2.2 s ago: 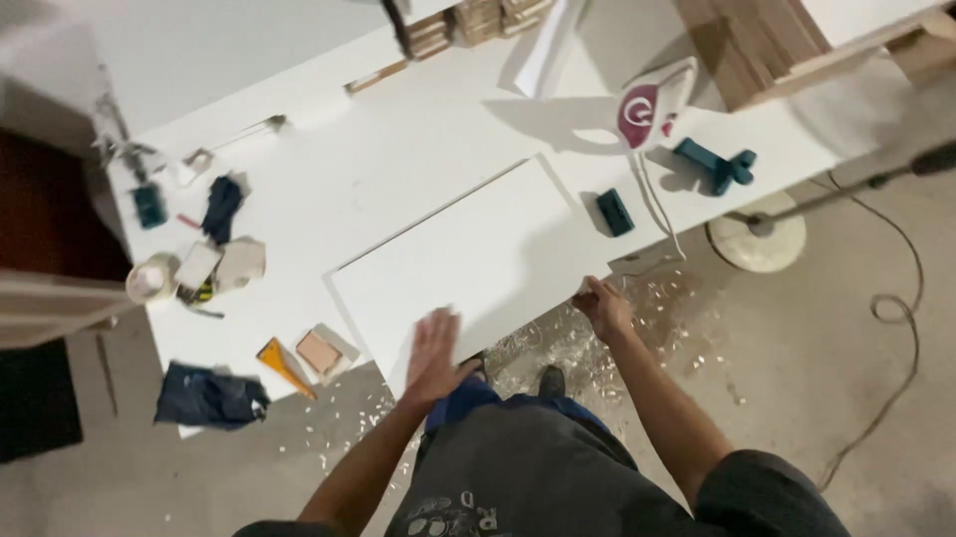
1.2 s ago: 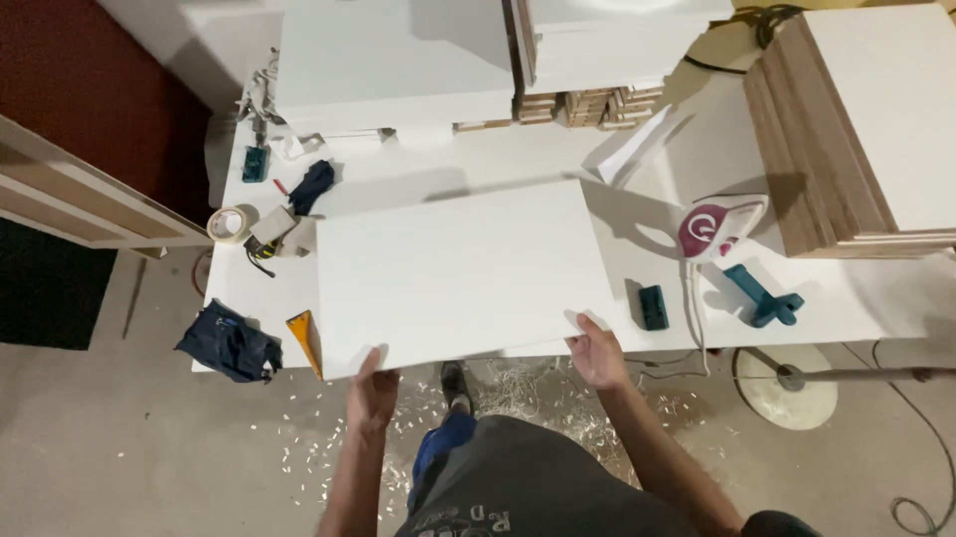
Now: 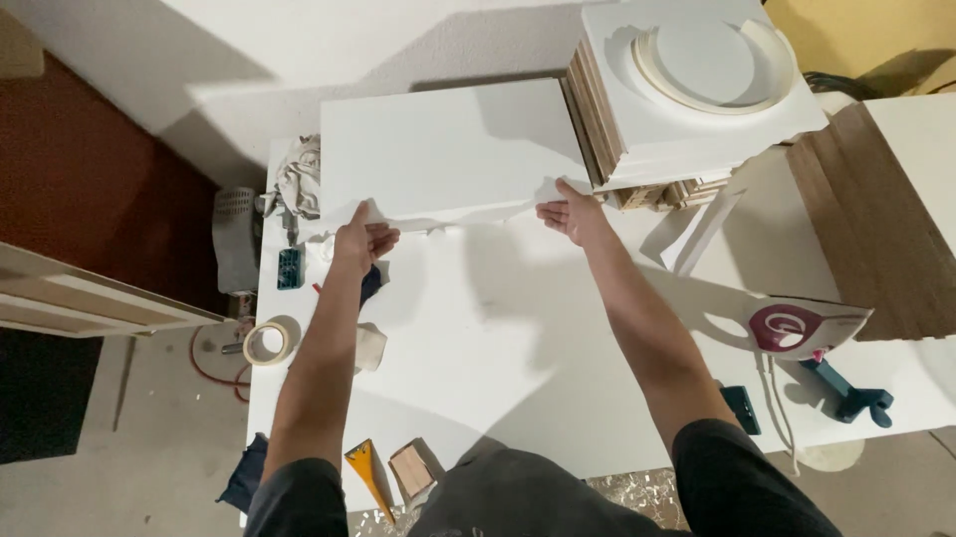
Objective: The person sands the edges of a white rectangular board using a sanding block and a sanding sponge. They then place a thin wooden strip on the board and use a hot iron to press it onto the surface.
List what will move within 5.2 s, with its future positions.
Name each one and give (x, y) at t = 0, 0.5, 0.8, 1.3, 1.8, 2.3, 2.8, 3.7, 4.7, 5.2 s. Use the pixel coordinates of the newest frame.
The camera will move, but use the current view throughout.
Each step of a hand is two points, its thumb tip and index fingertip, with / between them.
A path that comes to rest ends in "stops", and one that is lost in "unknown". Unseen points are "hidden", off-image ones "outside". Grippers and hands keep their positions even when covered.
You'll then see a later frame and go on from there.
white rectangular board: (923, 167) (923, 167) (923, 167) (923, 167) (923, 167) (923, 167) (910, 194) (951, 357) (592, 372) (544, 333)
left hand: (362, 200)/(386, 225) (363, 196)/(387, 232) (475, 283)/(468, 273) (641, 393)/(652, 408) (796, 510)/(780, 530) (856, 469)/(834, 477) (928, 422)/(906, 427) outside (492, 425)/(461, 419) (439, 388)/(418, 380)
right hand: (557, 176)/(550, 198) (556, 171)/(550, 204) (539, 250)/(521, 273) (634, 476)/(641, 418) (816, 476)/(802, 481) outside outside outside (762, 398)/(779, 362) (676, 320)/(687, 307)

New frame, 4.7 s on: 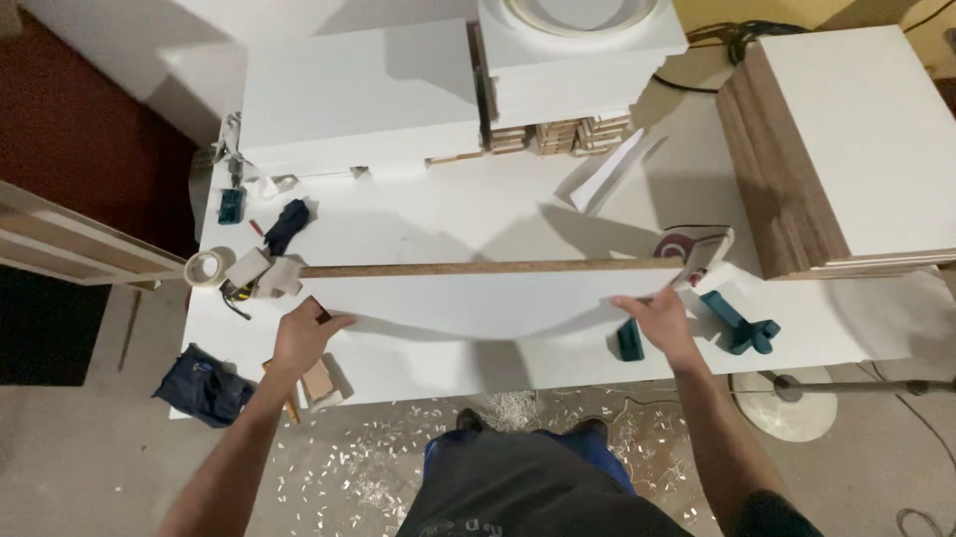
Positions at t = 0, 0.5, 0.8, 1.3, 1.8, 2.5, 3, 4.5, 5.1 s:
white rectangular board: (485, 298) (458, 267) (460, 265) (458, 263) (454, 265) stops
thin white edge banding strip: hidden hidden hidden hidden (590, 28) outside (463, 315) (442, 239) (443, 236)
left hand: (353, 319)/(333, 318) (333, 300)/(319, 295) (337, 295)/(321, 292) (346, 295)/(321, 289) (343, 297)/(313, 281) (383, 334)/(379, 330) (416, 345)/(422, 336) (287, 269)/(281, 268) (295, 247)/(292, 247)
right hand: (612, 310)/(640, 282) (556, 247)/(573, 237) (553, 244)/(574, 237) (571, 232)/(579, 190) (601, 29)/(595, 28) outside (486, 305)/(465, 300) (594, 199)/(594, 194) (591, 198)/(592, 195)

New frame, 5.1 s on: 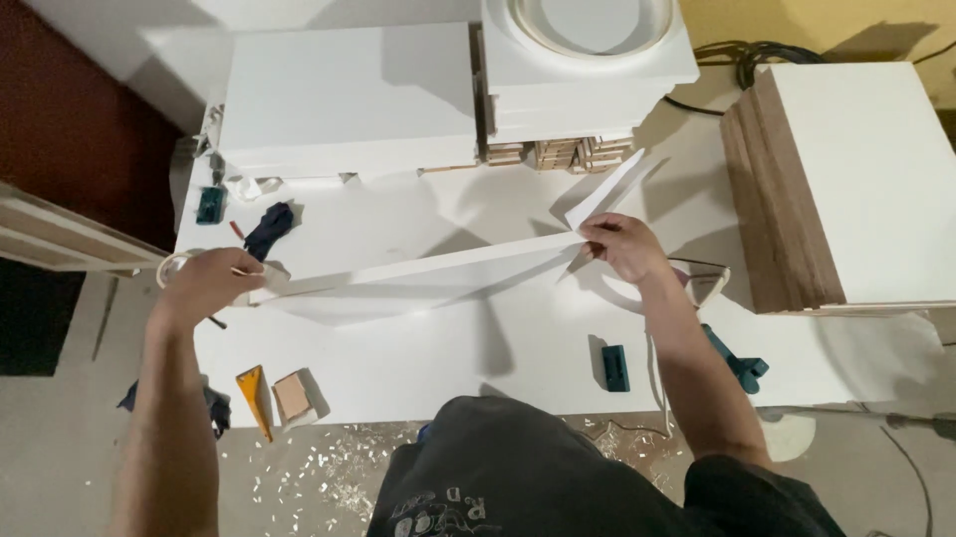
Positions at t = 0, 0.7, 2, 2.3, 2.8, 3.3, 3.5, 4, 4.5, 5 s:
thin white edge banding strip: (426, 264) (500, 242) (406, 258) stops
folded printed paper sheet: (603, 191) (608, 180) (477, 258) (485, 258) (516, 247) (519, 244) (524, 242) (539, 239) (535, 245) (526, 246)
purple and white clothes iron: (696, 282) (696, 282) (696, 282) (696, 282) (696, 282) (696, 282) (696, 282) (675, 287) (666, 261) (617, 221)
left hand: (267, 273)/(265, 270) (574, 221)/(575, 213) (411, 288)/(411, 280) (437, 284)/(436, 261) (468, 254)/(473, 253) (473, 251)/(476, 252) (474, 250)/(474, 252) (472, 250)/(472, 251) (475, 251)/(476, 250) (481, 251)/(479, 253)
right hand: (582, 230)/(584, 227) (567, 228)/(568, 226) (575, 222)/(574, 217) (575, 223)/(576, 217) (586, 221)/(588, 215) (571, 239)/(566, 226) (614, 264)/(618, 244) (653, 321)/(677, 307) (681, 256)/(696, 251) (593, 210)/(624, 190)

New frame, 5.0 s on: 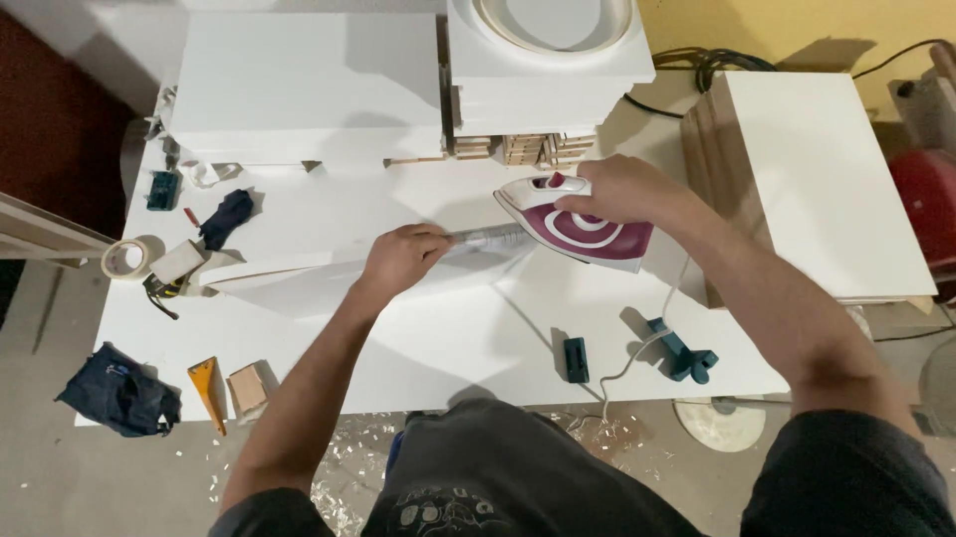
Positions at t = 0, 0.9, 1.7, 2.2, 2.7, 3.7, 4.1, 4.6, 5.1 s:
thin white edge banding strip: (373, 252) (367, 257) (362, 257) (371, 256) (369, 257) (353, 257) (369, 259) stops
folded printed paper sheet: (490, 243) (402, 257) stops
purple and white clothes iron: (580, 221) (510, 231) (467, 235) (585, 219) (521, 228) (418, 246) (493, 235) (565, 228) (486, 235)
left hand: (448, 247)/(446, 249) (377, 266)/(380, 262) (342, 268)/(345, 269) stops
right hand: (557, 209)/(587, 191) (485, 218)/(513, 205) (443, 221)/(476, 210) (565, 205)/(596, 200) (495, 217)/(529, 209) (389, 234)/(426, 222) (466, 226)/(502, 209) (540, 211)/(573, 206) (459, 222)/(492, 210)

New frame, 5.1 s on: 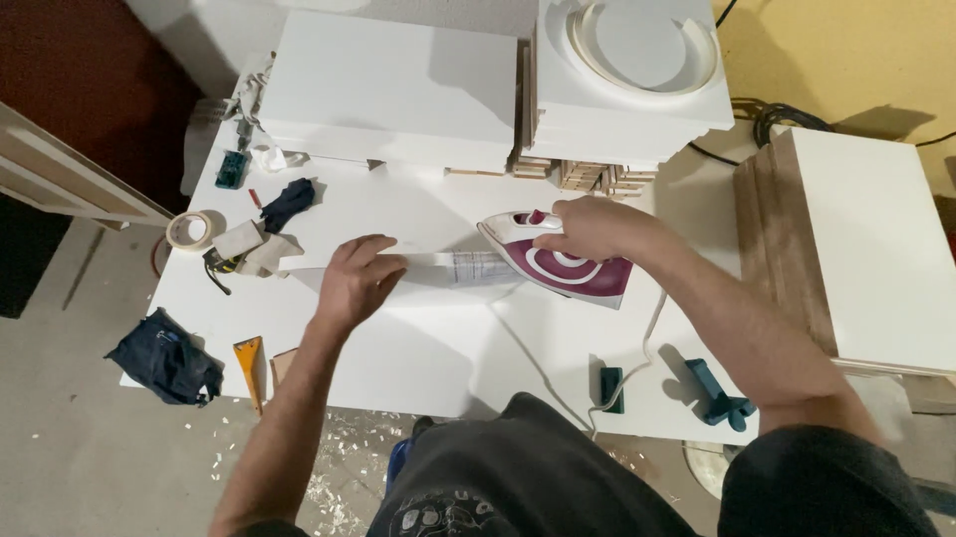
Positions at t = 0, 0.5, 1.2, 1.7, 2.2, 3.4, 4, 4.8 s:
folded printed paper sheet: (484, 270) (463, 273) (315, 281) (328, 279) (328, 279) (328, 279) (359, 274) (251, 279)
purple and white clothes iron: (559, 255) (518, 257) (377, 261) (403, 258) (444, 260) (437, 269) (424, 274) (321, 265)
left hand: (405, 271)/(408, 268) (461, 279)/(457, 286) (334, 282)/(334, 290) (302, 271)/(307, 266) (299, 273)/(303, 270) (293, 278)/(291, 273) (360, 280)/(367, 289) (265, 291)/(282, 275)
right hand: (539, 240)/(567, 232) (495, 240)/(528, 235) (346, 245)/(387, 236) (377, 244)/(413, 234) (414, 244)/(448, 234) (412, 248)/(458, 251) (399, 255)/(442, 255) (292, 243)/(336, 239)

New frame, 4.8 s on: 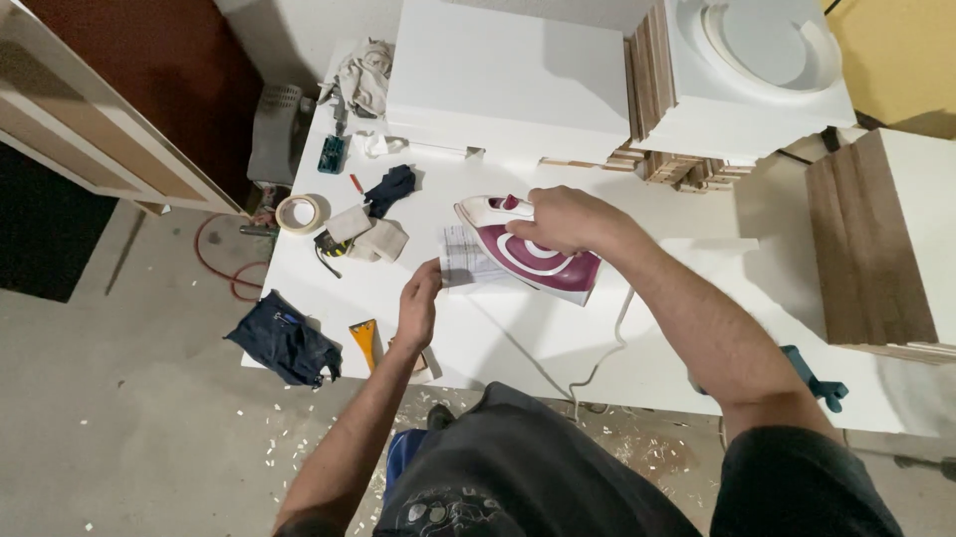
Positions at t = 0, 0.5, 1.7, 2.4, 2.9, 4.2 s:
folded printed paper sheet: (471, 258) (458, 276) (462, 278) (462, 264) (464, 281) (463, 269)
purple and white clothes iron: (532, 246) (483, 247) (488, 250) (512, 247) (487, 251) (510, 254)
left hand: (440, 273)/(449, 258) (456, 274)/(453, 251) stops
right hand: (515, 224)/(538, 222) (465, 228)/(492, 224) (471, 228)/(498, 226) (495, 228)/(523, 227) (464, 232)/(495, 226) (489, 237)/(517, 230)

